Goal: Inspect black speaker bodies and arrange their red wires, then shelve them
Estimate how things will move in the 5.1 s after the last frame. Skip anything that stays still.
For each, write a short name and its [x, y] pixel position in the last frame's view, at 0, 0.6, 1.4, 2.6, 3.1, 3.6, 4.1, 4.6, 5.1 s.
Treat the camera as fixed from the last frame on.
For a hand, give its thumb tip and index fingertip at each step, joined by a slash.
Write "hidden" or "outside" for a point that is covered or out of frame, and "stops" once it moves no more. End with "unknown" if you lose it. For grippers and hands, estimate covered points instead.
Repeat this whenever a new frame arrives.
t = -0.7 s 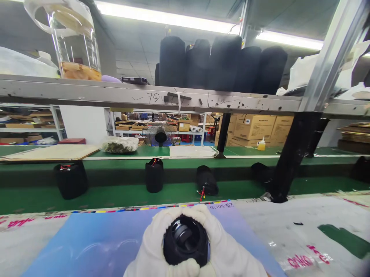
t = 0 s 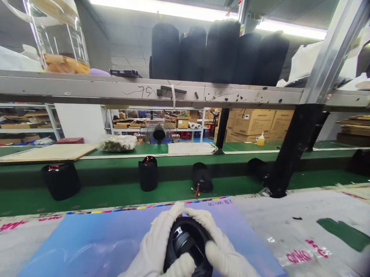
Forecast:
black speaker body with red wires: [188, 249] [185, 250] [185, 246] [180, 231] [175, 250] [173, 249] [173, 254] [173, 250] [173, 251]
left hand: [183, 254]/[177, 205] [169, 214]/[175, 199] [183, 239]/[183, 207] [159, 195]/[162, 191] [164, 218]/[174, 220] [166, 219]/[174, 216] [166, 212]/[169, 225] [166, 219]/[175, 215] [159, 228]/[169, 223]
right hand: [208, 249]/[186, 213] [201, 232]/[184, 211] [201, 244]/[185, 210] [183, 247]/[195, 200] [196, 249]/[191, 213] [178, 217]/[176, 210] [184, 224]/[180, 230] [184, 219]/[183, 223] [181, 217]/[187, 222]

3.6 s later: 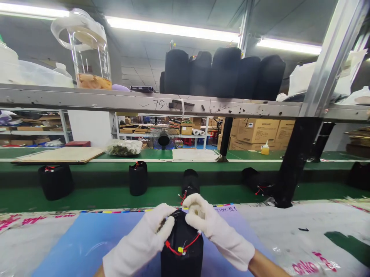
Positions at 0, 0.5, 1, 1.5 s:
left hand: [175, 220]/[182, 217] [176, 213]/[178, 226] [175, 219]/[184, 216] [169, 228]/[178, 224]
right hand: [186, 219]/[184, 212] [192, 225]/[188, 231] [192, 221]/[191, 224] [189, 218]/[195, 224]

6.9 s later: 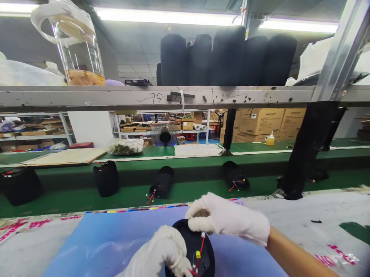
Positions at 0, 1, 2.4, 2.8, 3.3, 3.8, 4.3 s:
black speaker body with red wires: [192, 252] [171, 172] stops
left hand: outside [168, 207]/[172, 222] [158, 192]/[163, 189] [144, 185]/[150, 182] [155, 193]/[150, 186] [166, 203]/[153, 190] [161, 205]/[152, 192]
right hand: [192, 226]/[190, 232] [204, 213]/[198, 220] [172, 212]/[171, 187] [189, 191]/[186, 190] [185, 195]/[182, 194] [183, 209]/[177, 203] [179, 205]/[171, 196]

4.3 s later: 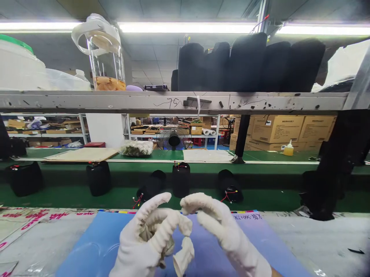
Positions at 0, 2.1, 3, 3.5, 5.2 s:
black speaker body with red wires: [151, 186] [153, 207] [327, 258] stops
left hand: [179, 211]/[167, 196] [118, 176]/[126, 172] [198, 197]/[193, 189] [195, 204]/[185, 194] [224, 254]/[216, 210]
right hand: [195, 213]/[186, 202] [147, 185]/[152, 173] [212, 232]/[200, 197] [192, 227]/[186, 230] [201, 222]/[195, 233]

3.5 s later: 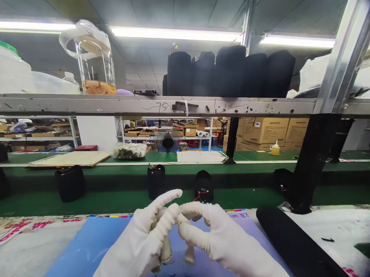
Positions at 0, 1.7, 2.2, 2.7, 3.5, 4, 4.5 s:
left hand: [179, 203]/[173, 195] [202, 247]/[200, 208] [179, 220]/[163, 179] [178, 229]/[170, 183] unknown
right hand: [176, 225]/[171, 229] [188, 221]/[183, 232] [195, 227]/[191, 208] [187, 216]/[198, 209] [179, 227]/[182, 243] [188, 229]/[189, 228] [188, 238]/[181, 244]

